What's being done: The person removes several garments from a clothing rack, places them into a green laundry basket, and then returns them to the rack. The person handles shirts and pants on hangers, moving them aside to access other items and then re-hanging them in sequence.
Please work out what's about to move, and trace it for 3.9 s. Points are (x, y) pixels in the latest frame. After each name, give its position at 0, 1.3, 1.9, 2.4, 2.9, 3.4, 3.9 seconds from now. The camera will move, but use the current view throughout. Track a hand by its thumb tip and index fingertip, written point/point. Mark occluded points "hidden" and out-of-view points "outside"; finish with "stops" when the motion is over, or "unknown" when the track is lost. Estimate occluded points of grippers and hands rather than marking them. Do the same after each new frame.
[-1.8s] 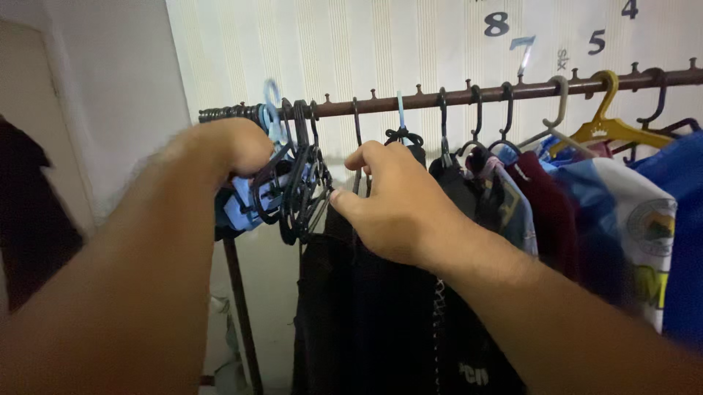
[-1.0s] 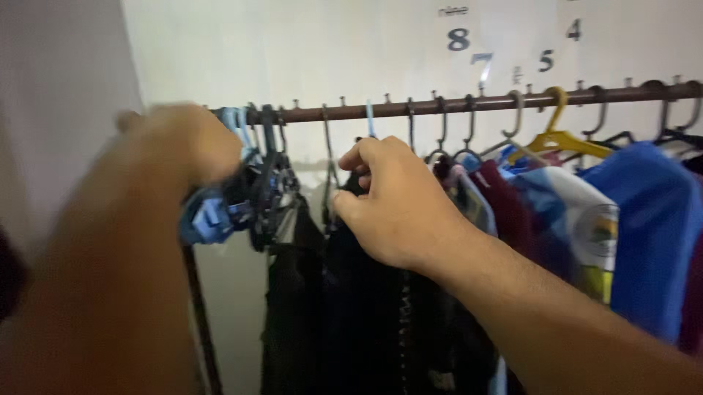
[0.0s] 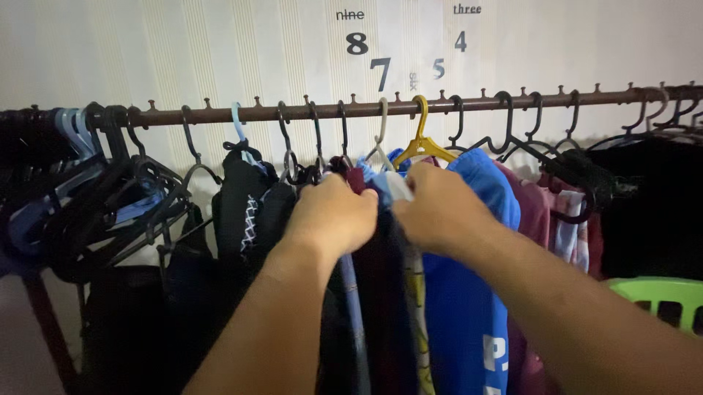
empty black plastic hanger: (538, 170) (526, 168) (521, 141) (431, 139) (172, 112) outside outside
blue track pants on yellow hanger: (470, 274) (510, 279) (349, 251) stops
light blue and white garment on grey hanger: (409, 269) (326, 249) stops
dark red garment on black hanger: (373, 269) (280, 232) stops
left hand: (367, 196)/(341, 196) (511, 157)/(498, 163) (572, 101)/(589, 116) (510, 57)/(506, 92) outside outside outside
right hand: (399, 204)/(411, 192) (546, 162)/(558, 170) (577, 116)/(583, 129) (532, 102)/(519, 109) (328, 125)/(338, 122) (85, 177)/(140, 162) (26, 197)/(89, 178)

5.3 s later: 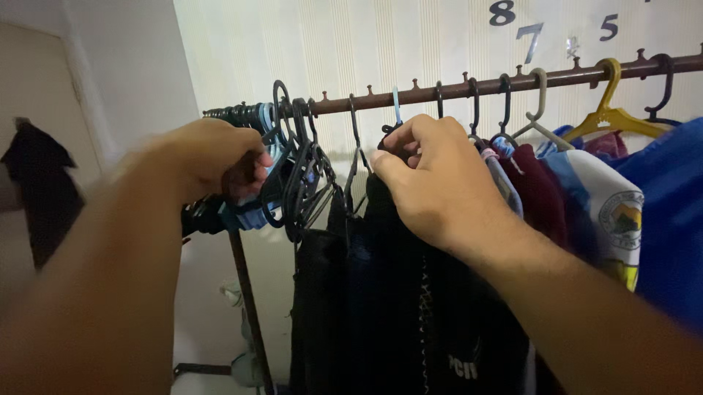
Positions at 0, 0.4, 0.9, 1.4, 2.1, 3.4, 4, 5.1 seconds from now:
empty black plastic hanger: (281, 170) (275, 167) (280, 170) (277, 174) (283, 180) (352, 165) hidden hidden
blue track pants on yellow hanger: (670, 225) (670, 225) (670, 225) (670, 225) (670, 225) (670, 225) outside (667, 270)
left hand: (261, 150)/(265, 164) (259, 142)/(263, 160) (262, 145)/(268, 168) (269, 149)/(276, 176) (282, 156)/(289, 173) (562, 122)/(556, 107) outside/(697, 136) (668, 156)/(647, 137)
right hand: (376, 157)/(391, 153) (373, 163)/(389, 155) (373, 162)/(389, 157) (371, 166)/(388, 157) (373, 172)/(389, 165) outside outside outside

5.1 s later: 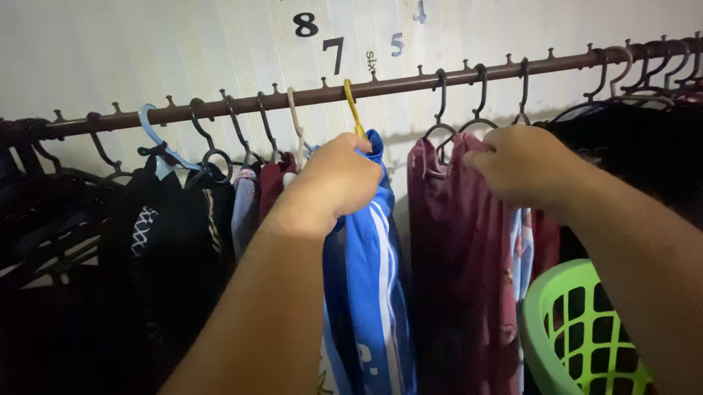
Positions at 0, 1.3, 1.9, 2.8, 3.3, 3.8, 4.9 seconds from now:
blue track pants on yellow hanger: (368, 269) (384, 268) (389, 262) (391, 259) (403, 266) (411, 267) (404, 264)
light blue and white garment on grey hanger: (330, 340) (314, 275) (313, 275) (316, 266) (312, 206) stops
mauve pants on black hanger: (461, 258) (478, 261) stops
left hand: (367, 169)/(368, 151) (311, 211)/(289, 179) (315, 210)/(291, 186) (319, 209)/(288, 177) (410, 157)/(389, 140) (422, 163)/(395, 155) (415, 172)/(388, 163)
right hand: (471, 158)/(487, 168) (377, 188)/(402, 160) (392, 163)/(407, 155) (530, 135)/(530, 129) (531, 177)/(523, 166) (557, 172)/(537, 159) (531, 150)/(535, 141)

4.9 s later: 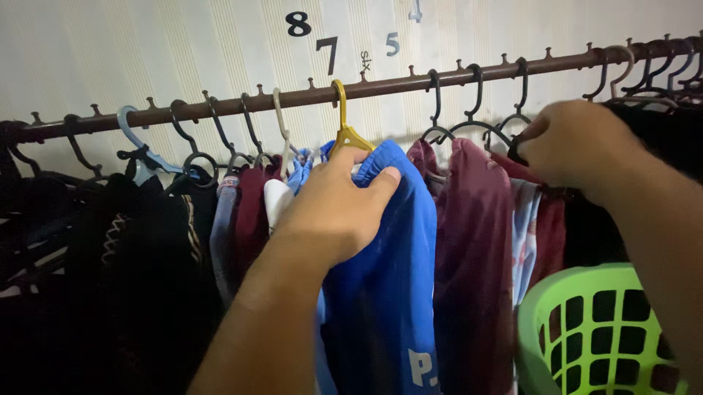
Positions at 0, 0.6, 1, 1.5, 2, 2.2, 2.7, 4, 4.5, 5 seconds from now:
blue track pants on yellow hanger: (384, 274) (381, 273) (374, 274) (391, 248) (404, 248) (410, 258) (396, 266) (310, 298) stops
light blue and white garment on grey hanger: (280, 203) (298, 313) (304, 308) (309, 296) (306, 278) (306, 278) (306, 278) (306, 278) (319, 272) (356, 263)
small black garment on black hanger: (522, 145) (529, 154) (534, 160) stops
left hand: (395, 173)/(369, 163) (340, 168)/(320, 151) (308, 211)/(296, 176) (311, 196)/(292, 162) (268, 196)/(253, 170) (264, 205)/(256, 173) (256, 208)/(255, 173) (251, 211)/(250, 174) (249, 206)/(242, 169) (245, 214)/(234, 184)
right hand: (526, 148)/(530, 138) (404, 142)/(431, 134) (379, 167)/(395, 154) (421, 135)/(444, 114) (427, 134)/(449, 107) (427, 154)/(452, 126) (418, 167)/(437, 147) (263, 187)/(310, 172) (302, 198)/(319, 186) (348, 175)/(358, 166)

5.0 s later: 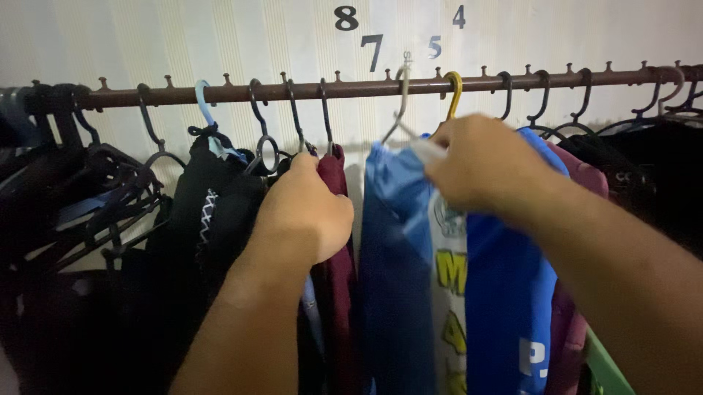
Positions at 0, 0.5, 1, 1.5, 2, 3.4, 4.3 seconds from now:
light blue and white garment on grey hanger: (417, 258) (420, 267) (406, 275) stops
dark red garment on black hanger: (337, 274) (344, 264) (339, 271) (337, 260) (362, 275) (208, 247) (208, 247)
left hand: (333, 200)/(313, 171) (325, 195)/(314, 196) (320, 193)/(305, 186) (326, 159)/(308, 162) (361, 184)/(346, 186) (149, 162)/(147, 154) (128, 182)/(111, 200)
right hand: (431, 169)/(434, 162) (422, 198)/(441, 172) (420, 199)/(418, 176) (420, 216)/(419, 185) (426, 214)/(426, 183) (288, 220)/(286, 180) (261, 223)/(269, 183)

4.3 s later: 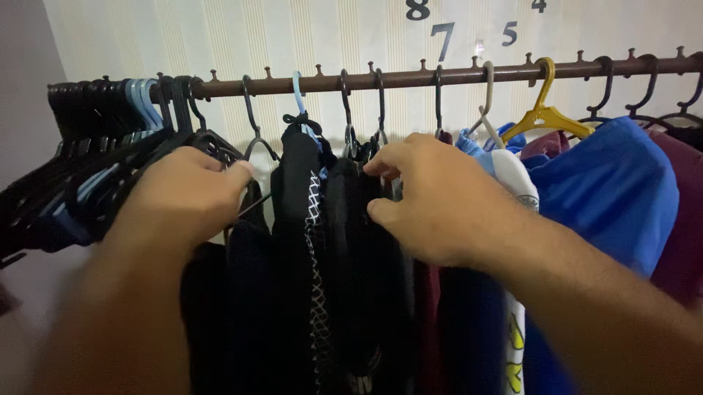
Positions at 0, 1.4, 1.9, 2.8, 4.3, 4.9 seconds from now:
light blue plastic hanger: (104, 181) (104, 181) (104, 181) (104, 181) (137, 191) (118, 191)
bunch of empty black hangers: (55, 181) (55, 181) (55, 181) (55, 181) (56, 172) (63, 167)
left hand: (242, 168)/(221, 185) (128, 174)/(127, 175) (82, 185)/(99, 199) (136, 191)/(160, 203) (152, 162)/(162, 143) (137, 166)/(148, 147)
right hand: (372, 207)/(373, 169) (149, 204)/(174, 159) (98, 198)/(135, 160) (136, 184)/(179, 166) (140, 174)/(168, 159) (148, 180)/(169, 174)

